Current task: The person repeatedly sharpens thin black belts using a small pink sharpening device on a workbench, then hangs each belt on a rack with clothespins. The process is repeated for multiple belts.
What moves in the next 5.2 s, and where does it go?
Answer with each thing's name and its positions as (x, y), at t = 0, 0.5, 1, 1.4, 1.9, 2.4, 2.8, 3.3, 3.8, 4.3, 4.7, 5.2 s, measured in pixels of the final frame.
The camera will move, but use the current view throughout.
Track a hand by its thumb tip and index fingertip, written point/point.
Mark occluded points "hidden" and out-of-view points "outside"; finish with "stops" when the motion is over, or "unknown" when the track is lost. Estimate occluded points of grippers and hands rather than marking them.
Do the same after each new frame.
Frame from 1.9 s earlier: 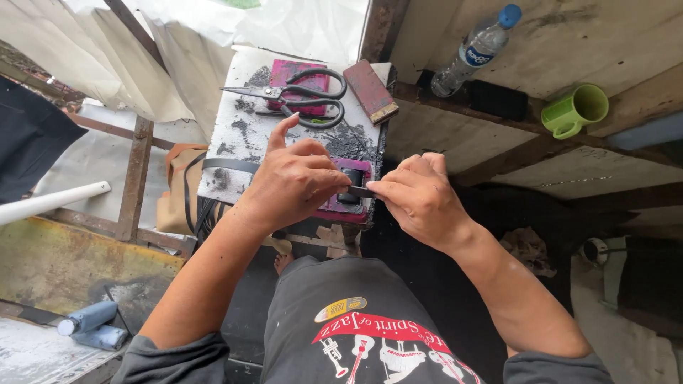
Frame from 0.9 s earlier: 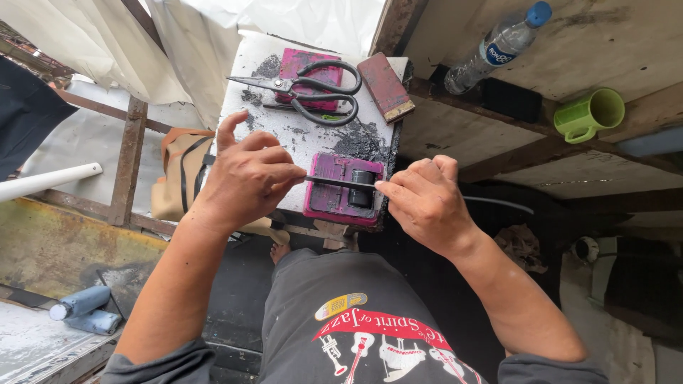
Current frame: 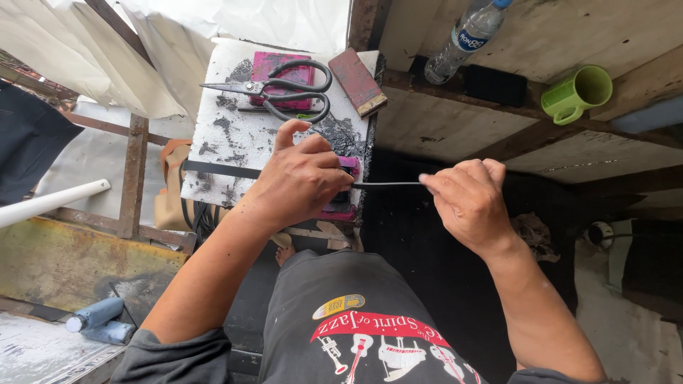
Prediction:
thin black belt: (374, 185) (383, 194) (360, 189) (300, 179) (306, 179) (361, 182) (383, 186) (387, 189) (332, 183) (300, 180) (332, 181) (379, 184)
left hand: (344, 180)/(343, 185) (366, 191)/(362, 188) (345, 187)/(344, 182) (247, 176)/(246, 172) (256, 173)/(255, 175) (309, 175)/(306, 179) (337, 181)/(338, 183) (359, 182)/(356, 180) (284, 179)/(282, 174) (242, 173)/(243, 173) (278, 172)/(275, 175) (321, 177)/(320, 179)
right hand: (434, 183)/(424, 183) (430, 192)/(422, 191) (390, 191)/(377, 185) (363, 179)/(352, 178) (372, 176)/(356, 180) (430, 181)/(413, 187) (450, 186)/(443, 189) (441, 188)/(426, 185) (391, 187)/(383, 183) (368, 178)/(354, 179) (401, 179)/(388, 184) (448, 185)/(437, 189)

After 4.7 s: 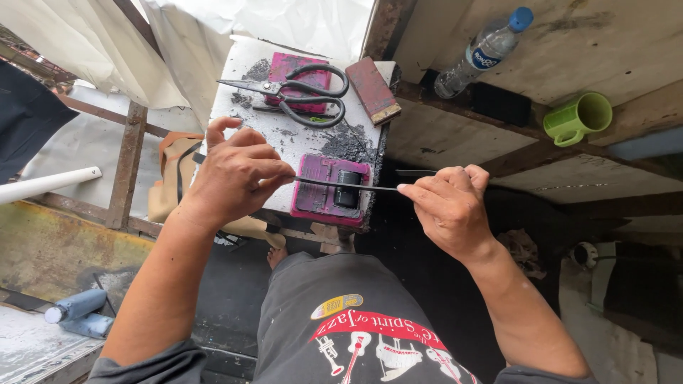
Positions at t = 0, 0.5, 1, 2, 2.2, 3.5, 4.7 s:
thin black belt: (346, 186) (391, 193) (406, 200) (314, 183) (308, 180) (407, 197) (314, 182)
left hand: (292, 173)/(290, 177) (335, 182)/(333, 183) (362, 190)/(359, 188) (257, 176)/(258, 172) (251, 171)/(254, 170) (360, 185)/(360, 184) (257, 173)/(259, 171)
right hand: (414, 189)/(401, 192) (458, 197)/(448, 201) (465, 201)/(458, 199) (378, 189)/(366, 186) (372, 186)/(359, 184) (458, 199)/(455, 199) (374, 190)/(363, 189)

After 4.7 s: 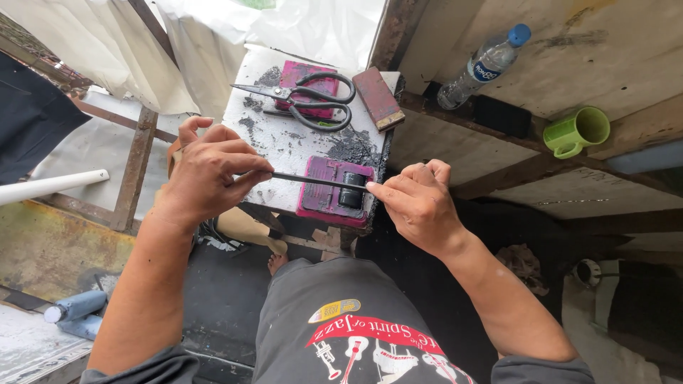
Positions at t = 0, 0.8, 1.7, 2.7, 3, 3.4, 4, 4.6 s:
thin black belt: (322, 181) (382, 194) (407, 201) (329, 182) (350, 185) (389, 192) (416, 199) (387, 197)
left hand: (269, 171)/(270, 169) (331, 181)/(329, 184) (379, 190)/(374, 185) (275, 168)/(276, 167) (300, 170)/(298, 171) (333, 178)/(334, 180) (370, 183)/(368, 182) (360, 186)/(358, 182)
right hand: (380, 190)/(370, 189) (440, 201)/(427, 202) (445, 204)/(430, 202) (380, 188)/(374, 187) (403, 188)/(397, 188) (439, 196)/(433, 197) (457, 207)/(454, 201) (410, 200)/(401, 197)

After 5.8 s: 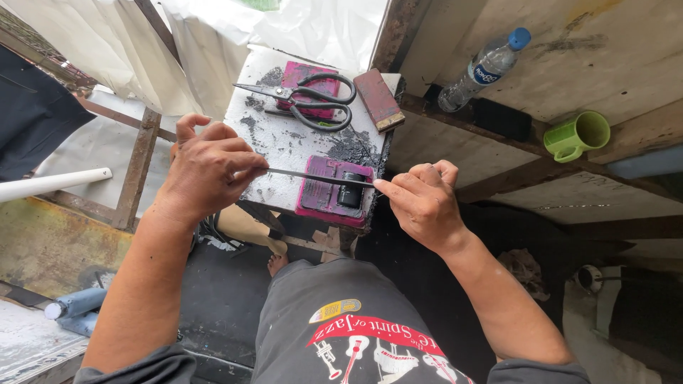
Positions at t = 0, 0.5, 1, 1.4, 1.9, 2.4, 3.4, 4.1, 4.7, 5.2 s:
thin black belt: (324, 179) (370, 187) (415, 196) (417, 197) (443, 204) (457, 208) (478, 203) (447, 186) (444, 181) (450, 182)
left hand: (263, 164)/(265, 167) (310, 171)/(307, 175) (349, 182)/(348, 184) (341, 180)/(342, 183) (367, 185)/(367, 188) (391, 189)/(384, 195) (386, 175)/(372, 184) (356, 170)/(356, 174) (359, 170)/(357, 174) (371, 175)/(370, 176)
right hand: (389, 185)/(377, 186) (435, 197)/(422, 198) (475, 207)/(464, 210) (477, 208)/(468, 212) (507, 215)/(496, 217) (531, 215)/(509, 217) (558, 198)/(545, 205) (516, 180)/(506, 187) (511, 180)/(506, 188) (516, 184)/(509, 190)

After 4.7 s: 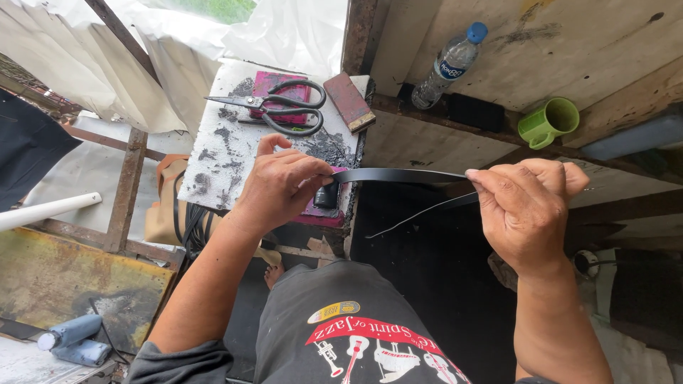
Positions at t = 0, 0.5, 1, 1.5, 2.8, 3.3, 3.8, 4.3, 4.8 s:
thin black belt: (411, 175) (418, 176) (456, 215) (540, 284) outside outside outside outside outside
left hand: (328, 172)/(327, 176) (342, 176)/(341, 177) (388, 205)/(387, 204) (541, 262)/(529, 262) outside unknown
right hand: (474, 168)/(469, 176) (479, 173)/(474, 178) (504, 225)/(500, 223) (509, 273)/(516, 280) outside outside outside unknown

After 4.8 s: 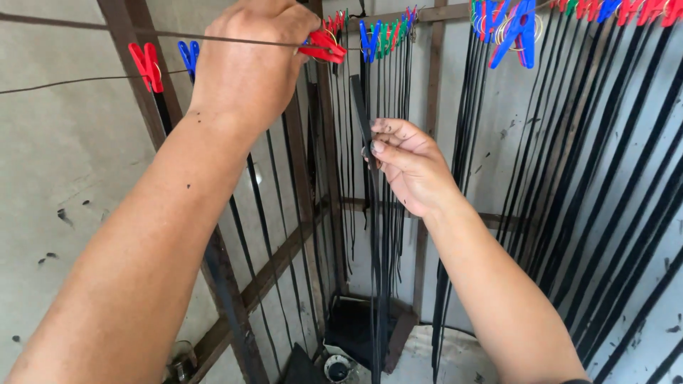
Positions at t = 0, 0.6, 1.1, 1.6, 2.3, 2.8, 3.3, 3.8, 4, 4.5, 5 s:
thin black belt: (374, 224) (387, 217) (389, 219) (380, 214) (343, 208) (351, 216) (365, 218) (362, 222) (360, 223) stops
red clothespin: (323, 47) (336, 49) (341, 44) (347, 42) (340, 48) (347, 49) (355, 53) (353, 58) (352, 58) (354, 59) hidden
left hand: (287, 37)/(307, 28) (278, 38)/(296, 44) (299, 31)/(345, 6) (338, 6)/(346, 24) (343, 16)/(343, 40) (347, 23)/(322, 37) (330, 32)/(311, 42) (297, 97)/(281, 108) (281, 128)/(265, 140) (299, 43)/(276, 69) unknown
right hand: (375, 148)/(376, 127) (378, 134)/(378, 116) (375, 134)/(374, 115) (363, 136)/(361, 119) (364, 188)/(330, 187) (382, 211)/(350, 211) (394, 210)/(360, 214) (396, 213)/(363, 217) (395, 216)/(362, 220) (394, 220)/(362, 224) (394, 228)/(369, 229)

